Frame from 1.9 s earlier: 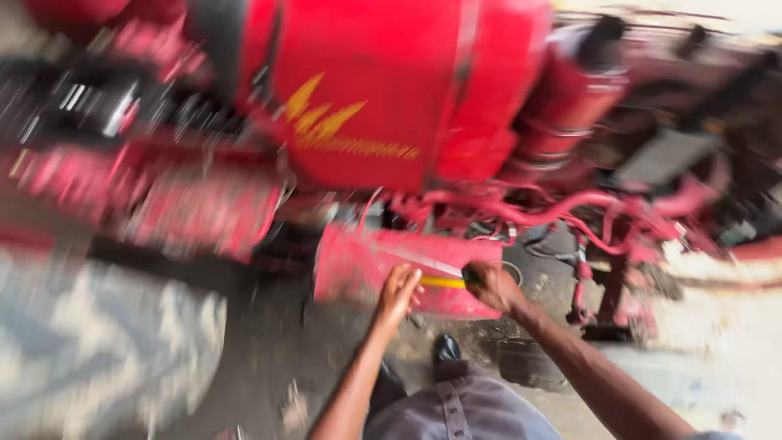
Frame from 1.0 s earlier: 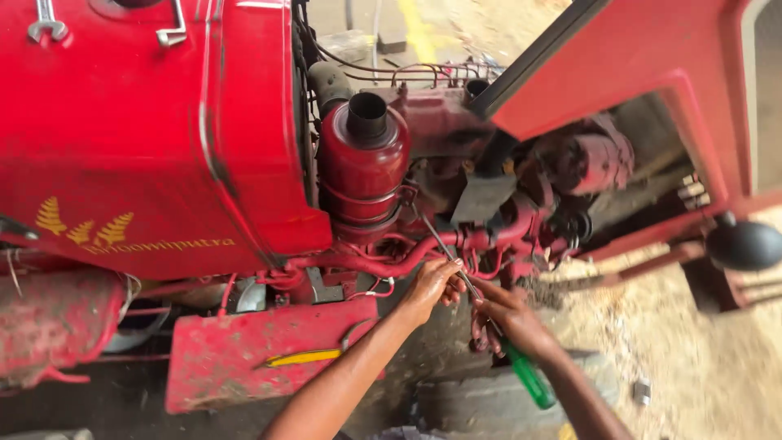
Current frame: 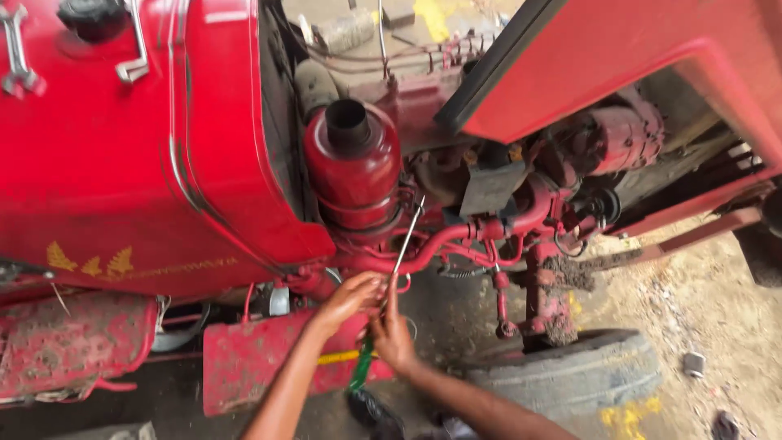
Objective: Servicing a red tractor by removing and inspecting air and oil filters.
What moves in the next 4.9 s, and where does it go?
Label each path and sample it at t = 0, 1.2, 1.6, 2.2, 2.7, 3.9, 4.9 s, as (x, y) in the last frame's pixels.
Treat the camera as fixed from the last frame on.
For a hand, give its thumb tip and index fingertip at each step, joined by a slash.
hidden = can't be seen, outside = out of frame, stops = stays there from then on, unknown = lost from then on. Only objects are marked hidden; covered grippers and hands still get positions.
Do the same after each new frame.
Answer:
long green-handled screwdriver: (384, 306) (309, 330) (419, 289) (316, 323) (462, 290) (246, 357) (220, 321)
clamp bolt with wire loop handle: (415, 205) (376, 230) (365, 217) (376, 228) (366, 227) hidden (388, 226)
left hand: (377, 284)/(388, 283) (355, 278)/(358, 286) (422, 271)/(428, 272) (340, 284)/(350, 287) (430, 248)/(440, 260) (270, 349)/(272, 349) (262, 322)/(263, 305)
right hand: (370, 316)/(398, 277) (401, 291)/(393, 282) (449, 315)/(445, 304) (385, 270)/(375, 272) (561, 289)/(550, 282) (420, 297)/(411, 294) (385, 228)/(388, 236)

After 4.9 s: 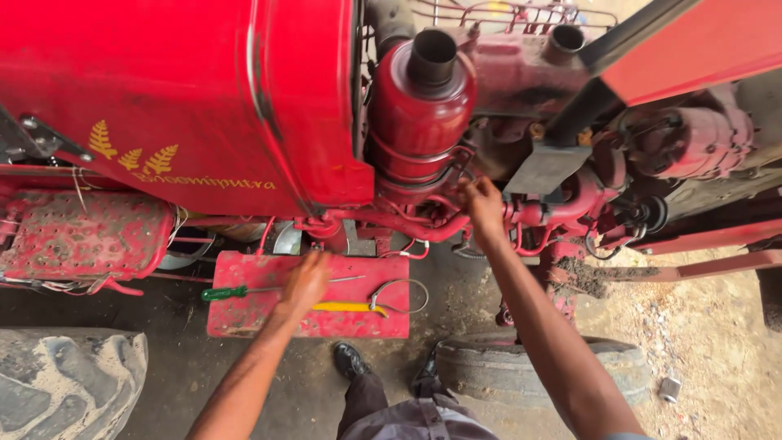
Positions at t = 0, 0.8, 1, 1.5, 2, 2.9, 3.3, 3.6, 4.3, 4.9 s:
clamp bolt with wire loop handle: (462, 178) (449, 151) (456, 153) (459, 155) (461, 157) (460, 151) (456, 147) (462, 138) (456, 140) (443, 155)
left hand: (326, 271)/(327, 254) (431, 164)/(436, 176) (432, 164)/(437, 177) (434, 166)/(439, 179) (438, 170)/(442, 182) (435, 164)/(439, 178) (436, 161)/(441, 173) (436, 158)/(440, 172) (435, 153)/(437, 165) (425, 170)/(428, 183)
right hand: (464, 178)/(464, 187) (462, 160)/(452, 171) (458, 159)/(469, 160) (482, 154)/(469, 169) (463, 162)/(464, 170) (461, 154)/(469, 163) (458, 156)/(463, 161) (461, 153)/(470, 153) (468, 142)/(459, 155) (445, 167)/(457, 178)

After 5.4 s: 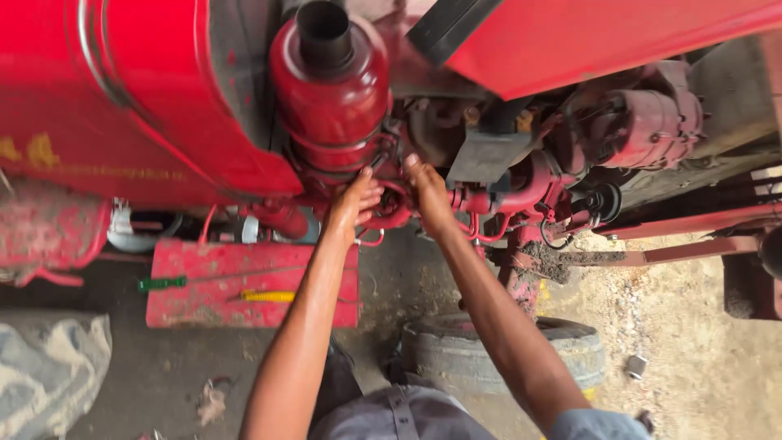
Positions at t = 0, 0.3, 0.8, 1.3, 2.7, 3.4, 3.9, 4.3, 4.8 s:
left hand: (365, 168)/(376, 181) (368, 168)/(377, 181) (368, 164)/(378, 179) (371, 165)/(381, 179) (375, 155)/(384, 170) stops
right hand: (401, 158)/(409, 180) (391, 167)/(409, 180) (403, 164)/(410, 179) (406, 159)/(411, 181) (410, 154)/(408, 170) (409, 148)/(413, 171) (405, 156)/(407, 178) (406, 153)/(402, 172) (412, 141)/(402, 146)

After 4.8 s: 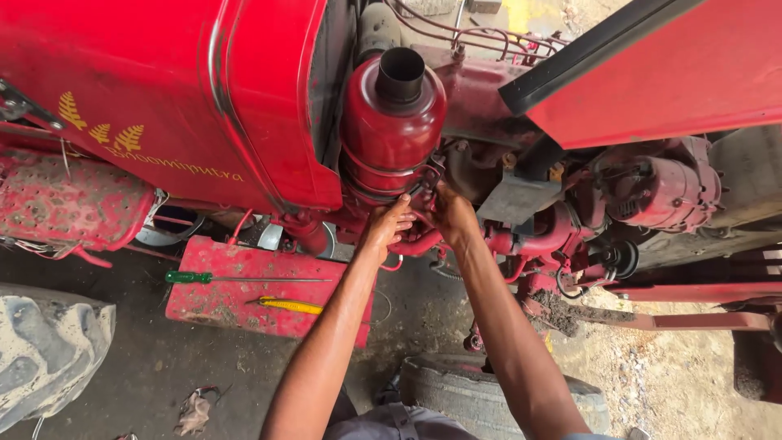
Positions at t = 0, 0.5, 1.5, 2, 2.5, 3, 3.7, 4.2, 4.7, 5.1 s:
clamp bolt with wire loop handle: (433, 185) (434, 181) (445, 202) (380, 148) outside hidden hidden hidden hidden hidden
round air cleaner cup with mesh filter: hidden hidden hidden hidden hidden hidden (348, 176) (337, 182) (334, 197) (377, 289)
left hand: (405, 196)/(412, 210) (408, 197)/(414, 212) (415, 203)/(420, 214) (373, 198)/(391, 203) (247, 233)/(273, 225) (324, 256)/(335, 246) (330, 183)/(317, 162) (315, 176)/(309, 156) (314, 203)/(309, 177) (346, 302)/(354, 263)
right hand: (443, 184)/(433, 188) (438, 186)/(432, 187) (458, 201)/(462, 204) (334, 216)/(341, 218) outside (360, 236)/(361, 234) (418, 167)/(427, 153) (409, 163)/(406, 147) (411, 207)/(401, 189) (406, 301)/(433, 293)

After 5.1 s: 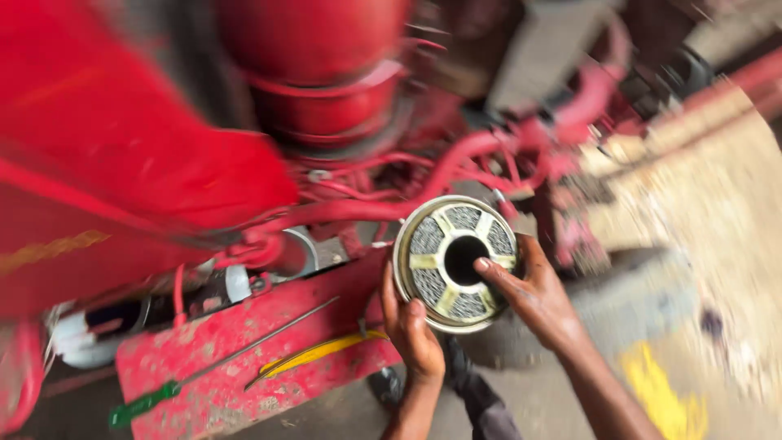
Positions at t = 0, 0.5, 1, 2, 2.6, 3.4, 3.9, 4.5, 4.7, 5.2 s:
round air cleaner cup with mesh filter: (457, 264) (618, 408) (576, 396) (605, 385) stops
left hand: (417, 304)/(395, 256) (584, 411)/(578, 372) (556, 391)/(551, 381) (454, 303)/(460, 293) (351, 209)/(349, 206) (356, 214)/(346, 201) (350, 216)/(341, 204) (346, 217)/(345, 210) (346, 219)/(348, 213) (346, 223)/(348, 217)
right hand: (481, 264)/(498, 240) (635, 422)/(656, 414) (575, 407)/(595, 428) (533, 339)/(529, 342) (408, 173)/(408, 151) (411, 163)/(427, 168) (404, 174)/(411, 170) (408, 182)/(401, 187) (397, 187)/(381, 186) (396, 190)/(383, 196)

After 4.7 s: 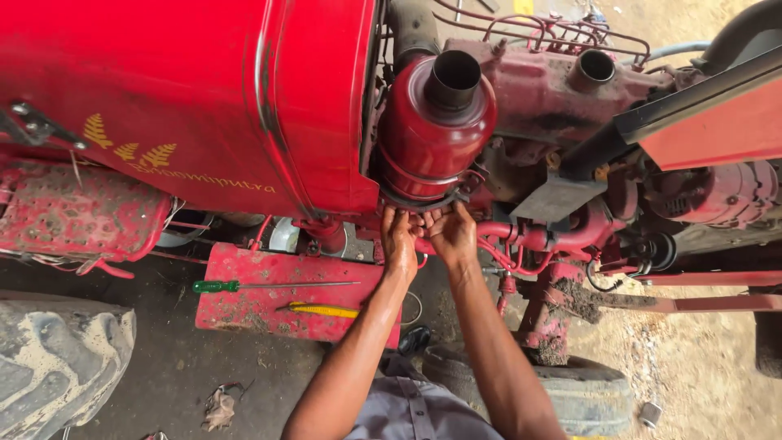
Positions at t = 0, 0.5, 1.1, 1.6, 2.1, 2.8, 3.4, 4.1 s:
long green-handled screwdriver: (268, 286) (268, 286) (268, 286) (268, 286) (312, 304) (456, 292) (448, 274) (431, 252)
left hand: (402, 203)/(405, 199) (402, 208)/(406, 203) (406, 209)/(408, 209) (405, 225)/(408, 221) (331, 302)/(338, 291) (459, 275)/(457, 273) (375, 164)/(375, 157) (396, 156)/(396, 144)
right hand: (456, 196)/(443, 189) (452, 198)/(439, 198) (436, 208)/(426, 206) (441, 214)/(436, 217) (415, 305)/(411, 303) (451, 324)/(447, 297) (455, 263)/(452, 278) (427, 258)/(420, 244)

